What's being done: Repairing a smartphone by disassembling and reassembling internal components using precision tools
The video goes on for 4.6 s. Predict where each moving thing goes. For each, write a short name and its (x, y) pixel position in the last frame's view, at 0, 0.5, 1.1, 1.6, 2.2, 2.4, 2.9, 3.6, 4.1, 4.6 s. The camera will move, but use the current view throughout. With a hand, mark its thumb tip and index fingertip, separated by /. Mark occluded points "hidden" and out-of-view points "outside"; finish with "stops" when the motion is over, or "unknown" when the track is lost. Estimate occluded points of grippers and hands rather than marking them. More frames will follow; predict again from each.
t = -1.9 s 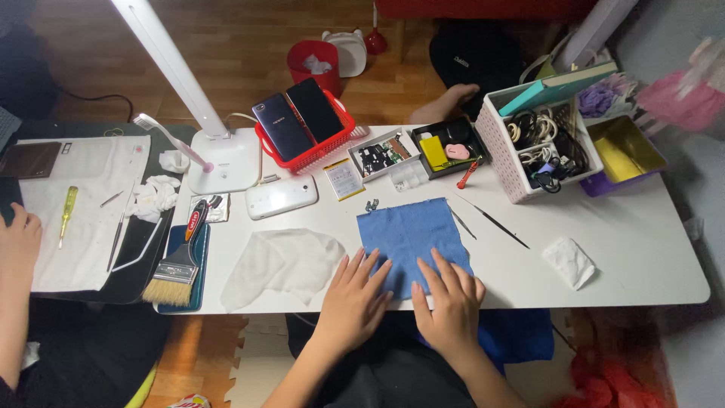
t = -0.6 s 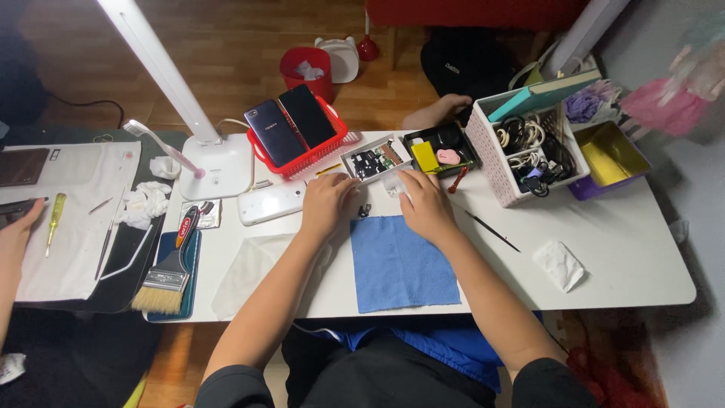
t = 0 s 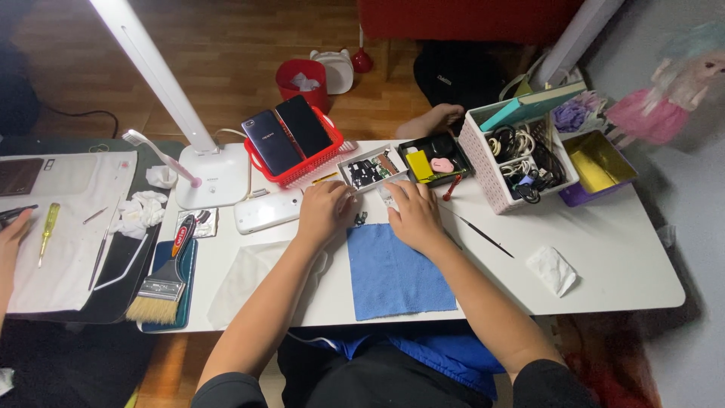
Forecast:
left hand: (352, 202)/(353, 193) (352, 200)/(355, 191) (348, 200)/(351, 193) (347, 197)/(351, 193) (347, 199)/(351, 192) (347, 199)/(351, 189) (348, 200)/(351, 185) (368, 210)/(374, 200) (359, 199)/(363, 196) (344, 189)/(349, 184)
right hand: (391, 211)/(386, 185) (393, 211)/(391, 198) (393, 211)/(391, 200) (392, 211)/(391, 199) (391, 211)/(390, 199) (391, 210)/(390, 198) (390, 213)/(389, 197) (386, 208)/(380, 180) (393, 201)/(392, 196) (405, 191)/(405, 192)

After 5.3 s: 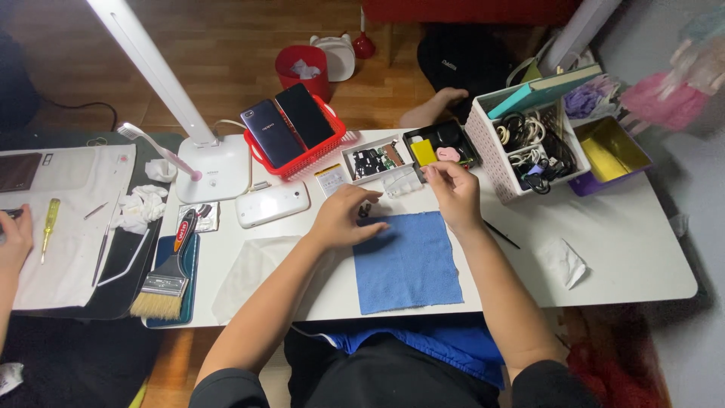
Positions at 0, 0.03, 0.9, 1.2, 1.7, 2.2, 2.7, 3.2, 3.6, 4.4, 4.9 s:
blue cloth: (406, 262) (406, 261) (398, 247) stops
small black phone component: (365, 210) (365, 210) (357, 207) hidden hidden hidden hidden hidden hidden hidden (343, 193)
left hand: (388, 226)/(381, 197) (388, 230)/(382, 200) (375, 210)/(362, 202) (354, 204)/(356, 193) (357, 211)/(361, 203) (352, 204)/(360, 201) (357, 213)/(358, 204) (357, 214)/(357, 203) (354, 201)/(354, 189) (363, 194)/(363, 189) (356, 192)/(355, 186)
right hand: (429, 168)/(426, 167) (431, 167)/(428, 166) (418, 182)/(415, 184) (410, 188)/(407, 191) (395, 200)/(391, 205) (418, 200)/(420, 204) (422, 209)/(431, 221) (421, 180)/(424, 193) (432, 168)/(426, 178) (413, 178)/(405, 184) (398, 184)/(394, 194)

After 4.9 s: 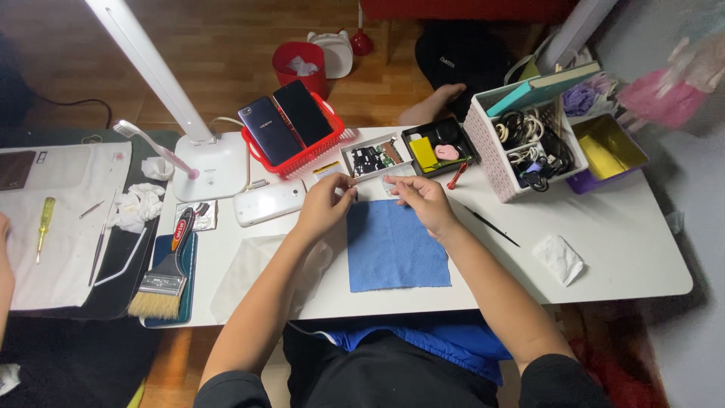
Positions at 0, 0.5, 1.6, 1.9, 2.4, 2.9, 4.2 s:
small black phone component: (341, 192) (345, 190) (330, 180) (331, 180) (341, 201) (332, 192) (329, 192)
left hand: (354, 191)/(353, 184) (360, 189)/(359, 182) (329, 180)/(334, 162) (336, 184)/(339, 163) (362, 193)/(364, 189) (354, 183)/(355, 177) (347, 183)/(347, 174)
right hand: (396, 182)/(392, 192) (404, 177)/(401, 187) (403, 179)/(400, 186) (396, 183)/(394, 189) (399, 182)/(396, 189) (423, 167)/(417, 173) (408, 179)/(405, 177)

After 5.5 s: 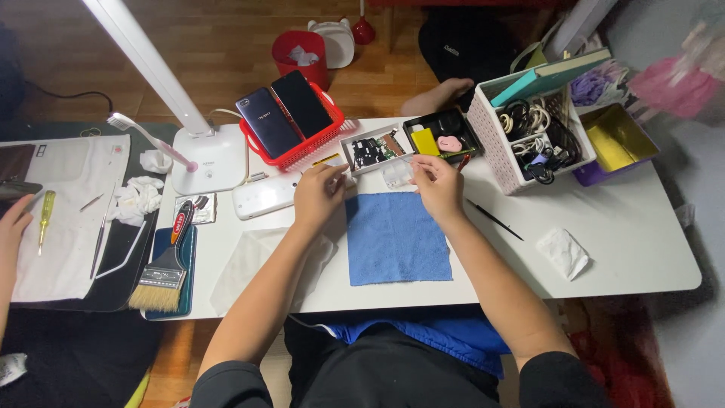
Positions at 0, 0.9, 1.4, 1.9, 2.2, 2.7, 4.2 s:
small black phone component: (334, 181) (332, 181) (333, 181) (331, 180) (339, 175) (343, 152) (334, 172)
left hand: (345, 182)/(349, 168) (341, 182)/(345, 168) (343, 183)/(346, 168) (340, 181)/(341, 165) (347, 174)/(353, 163) (350, 148)/(352, 134) (322, 155)/(325, 144)
right hand: (414, 167)/(414, 158) (415, 171)/(412, 164) (407, 176)/(407, 166) (406, 181)/(403, 173) (407, 181)/(403, 175) stops

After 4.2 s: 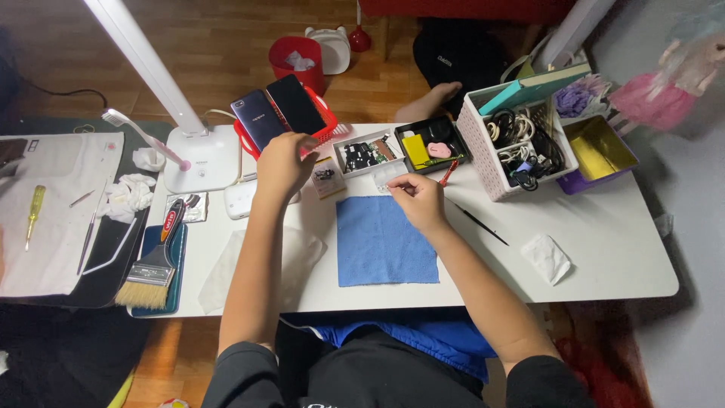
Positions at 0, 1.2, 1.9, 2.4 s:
red precision screwdriver: (449, 172) (449, 172) (464, 160) (444, 163)
small black phone component: (324, 175) (327, 172) (361, 170) (333, 158)
left hand: (313, 157)/(316, 147) (335, 180)/(334, 168) (364, 177)/(361, 168) (338, 161)/(331, 154)
right hand: (394, 189)/(389, 182) (397, 188)/(390, 186) (443, 181)/(448, 175) (438, 166)/(431, 158)

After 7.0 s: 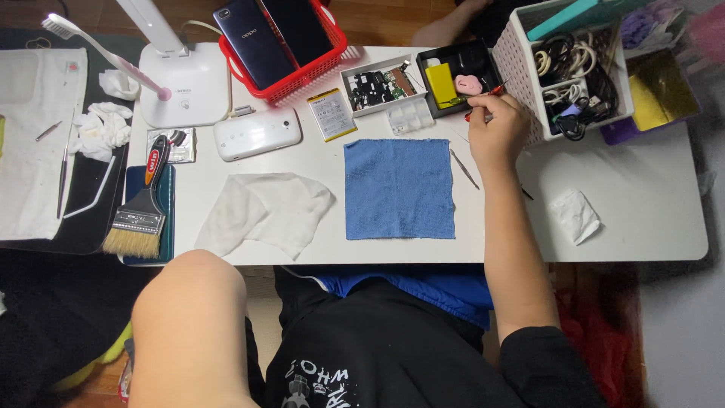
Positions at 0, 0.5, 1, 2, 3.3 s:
black smartphone: (299, 27) (299, 27) (304, 32) (311, 38) (419, 126)

